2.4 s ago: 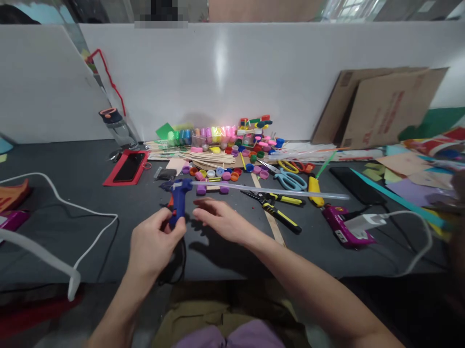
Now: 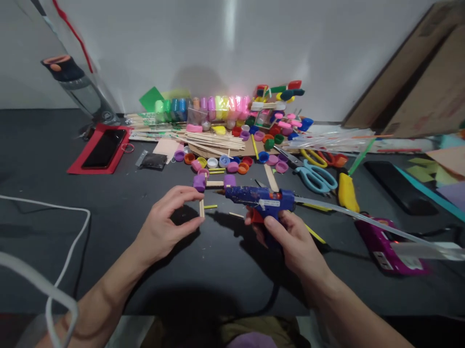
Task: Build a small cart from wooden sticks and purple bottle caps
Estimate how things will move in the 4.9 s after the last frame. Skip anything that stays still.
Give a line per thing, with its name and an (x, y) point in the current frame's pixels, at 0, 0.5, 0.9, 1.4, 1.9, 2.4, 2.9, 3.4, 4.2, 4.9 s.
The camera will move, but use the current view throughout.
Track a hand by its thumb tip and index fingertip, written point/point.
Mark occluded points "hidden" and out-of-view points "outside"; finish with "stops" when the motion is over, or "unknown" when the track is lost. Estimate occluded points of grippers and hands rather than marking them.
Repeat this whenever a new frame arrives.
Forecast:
blue hot glue gun: (269, 201) (271, 217) (275, 218) (276, 219) (274, 218) (274, 218) (273, 218) (273, 219) (272, 222) (270, 223)
left hand: (200, 214)/(203, 200) (200, 219)/(200, 197) (201, 219)/(199, 197) (202, 219)/(201, 196) (202, 219)/(205, 192) (202, 219)/(204, 193) (202, 219)/(206, 193) (199, 218)/(203, 192) stops
right hand: (261, 214)/(249, 218) (257, 228)/(243, 228) (254, 227)/(245, 231) (248, 228)/(245, 232) (249, 228)/(245, 235) (250, 229)/(249, 239) (250, 229)/(252, 241) (248, 229)/(250, 242) (249, 230)/(254, 245) (248, 232)/(253, 245)

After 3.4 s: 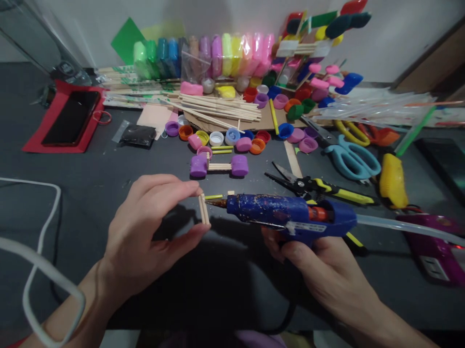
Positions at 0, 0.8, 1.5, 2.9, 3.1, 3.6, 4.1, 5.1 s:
blue hot glue gun: (299, 217) (298, 220) (295, 221) (293, 219) (283, 204) (196, 193) (122, 184) (122, 184)
pair of short wooden sticks joined side by side: (203, 209) (202, 207) (200, 205) (194, 203) (191, 207) (170, 278) (205, 234) (244, 204)
single short wooden stick: (250, 211) (250, 211) (250, 211) (250, 211) (250, 211) (250, 211) (250, 208) (252, 201)
left hand: (200, 218)/(204, 185) (199, 217)/(200, 185) (198, 215)/(199, 183) (196, 212)/(181, 177) (194, 218)/(174, 183) (165, 259)/(148, 296) (193, 231)/(195, 225) (240, 212)/(245, 192)
right hand: (270, 235)/(270, 250) (270, 236)/(276, 255) (270, 239)/(275, 256) (276, 235)/(274, 252) (278, 222)/(263, 233) unknown

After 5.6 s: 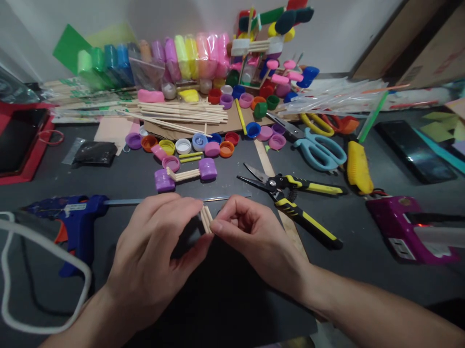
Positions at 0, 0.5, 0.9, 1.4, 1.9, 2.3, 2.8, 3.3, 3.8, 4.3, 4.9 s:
pair of short wooden sticks joined side by side: (205, 220) (206, 224) (209, 225) (207, 235) (204, 230) stops
single short wooden stick: (209, 217) (209, 218) (212, 226) (208, 239) (204, 235) stops
left hand: (199, 225)/(203, 207) (200, 227)/(207, 213) (200, 231)/(211, 213) (201, 240)/(200, 240) (192, 232)/(194, 233) (196, 230)/(194, 235) (193, 227)/(196, 231) (195, 225)/(194, 236) (195, 225)/(193, 236) (196, 225)/(195, 235) (198, 230)/(198, 237)
right hand: (207, 224)/(223, 229) (208, 224)/(220, 230) (217, 222)/(229, 235) (223, 228)/(216, 225) (217, 227)/(218, 227) (216, 226)/(219, 229) (217, 227)/(221, 231) (220, 225)/(223, 233) (221, 226)/(225, 236) (216, 228)/(221, 231) (216, 227)/(226, 236)

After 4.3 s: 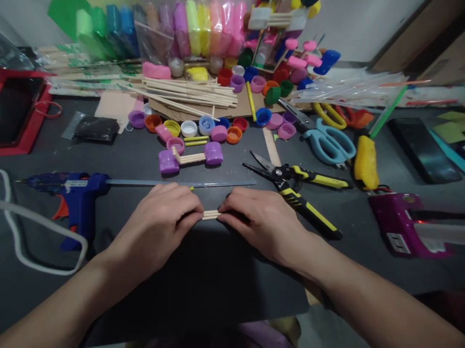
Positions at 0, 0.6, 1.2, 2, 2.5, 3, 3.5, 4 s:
pair of short wooden sticks joined side by side: (210, 214) (211, 214) (214, 213) (214, 214) (243, 185) (212, 210) (218, 205) (220, 205)
single short wooden stick: (211, 217) (212, 218) (214, 217) (215, 216) (247, 186) (214, 212) (221, 203) (222, 204)
left hand: (200, 208)/(199, 218) (202, 213)/(202, 220) (200, 213)/(202, 219) (203, 213)/(204, 219) (193, 199)/(186, 217) (199, 205)/(208, 209) (210, 213)/(209, 204) (208, 210)/(208, 204)
right hand: (220, 213)/(225, 215) (220, 211)/(230, 221) (225, 207)/(224, 208) (224, 208)/(229, 217) (252, 182)/(253, 196) (233, 203)/(231, 214) (228, 205)/(228, 202) (218, 212)/(215, 198)

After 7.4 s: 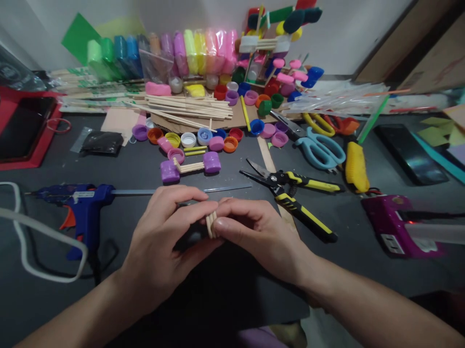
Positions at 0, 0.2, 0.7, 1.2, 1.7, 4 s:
pair of short wooden sticks joined side by side: (211, 225) (214, 228) (216, 235) (213, 219) (215, 236) (210, 226)
left hand: (214, 228)/(217, 207) (216, 230)/(219, 209) (218, 231)/(221, 216) (214, 225)/(216, 206) (217, 228)/(222, 210) (198, 228)/(208, 216)
right hand: (209, 221)/(211, 235) (208, 222)/(215, 235) (210, 224)/(217, 239) (207, 229)/(216, 229) (208, 224)/(219, 238) (204, 245)/(216, 240)

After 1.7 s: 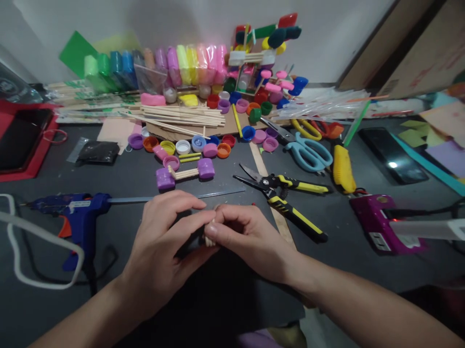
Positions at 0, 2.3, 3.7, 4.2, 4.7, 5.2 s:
pair of short wooden sticks joined side by side: (209, 240) (204, 231) (209, 231) (208, 228) (210, 229) (207, 221)
left hand: (211, 233)/(215, 215) (194, 233)/(203, 220) (198, 236)/(202, 216) (208, 231)/(216, 209) (210, 241)/(216, 215) (200, 226)/(201, 231)
right hand: (201, 228)/(213, 242) (197, 249)/(210, 244) (205, 244)/(214, 238) (208, 219)/(212, 242) (203, 229)/(212, 237) (213, 213)/(215, 223)

